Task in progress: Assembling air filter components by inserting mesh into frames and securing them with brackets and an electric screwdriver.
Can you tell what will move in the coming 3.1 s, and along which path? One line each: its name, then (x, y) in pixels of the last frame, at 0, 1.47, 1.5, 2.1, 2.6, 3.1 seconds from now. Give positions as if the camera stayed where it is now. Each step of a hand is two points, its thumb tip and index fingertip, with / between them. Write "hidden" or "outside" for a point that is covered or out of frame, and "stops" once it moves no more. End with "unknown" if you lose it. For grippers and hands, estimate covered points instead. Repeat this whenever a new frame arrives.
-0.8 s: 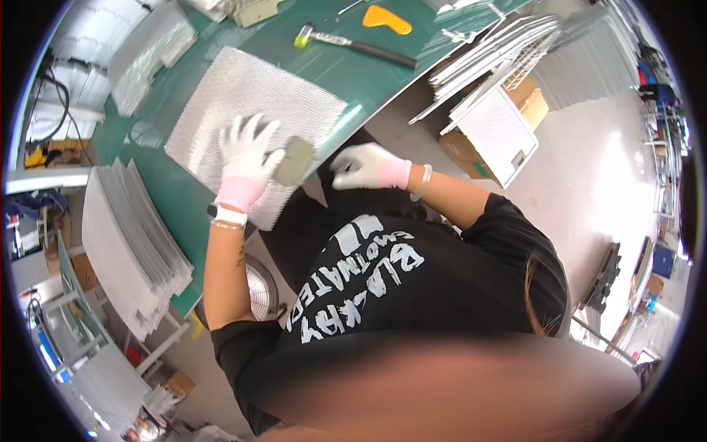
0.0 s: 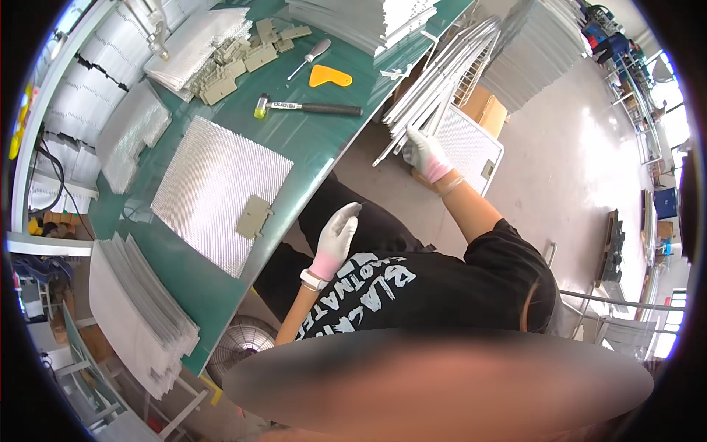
silver mesh sheet with beige bracket: (221, 193) (221, 193) (221, 193) (221, 193) (216, 183) (219, 208)
long bendable aluminum frame strip: hidden (333, 231) (317, 248) (348, 212) (340, 203) (340, 216)
left hand: (355, 219)/(357, 206) (179, 349)/(197, 326) (165, 374)/(180, 355) (258, 299)/(243, 289) (185, 201)/(168, 211) (291, 238)/(304, 230)
right hand: (410, 126)/(405, 133) (444, 97)/(436, 97) (463, 88)/(457, 87) (256, 90)/(259, 99) (239, 143)/(246, 131) (272, 193)/(265, 183)

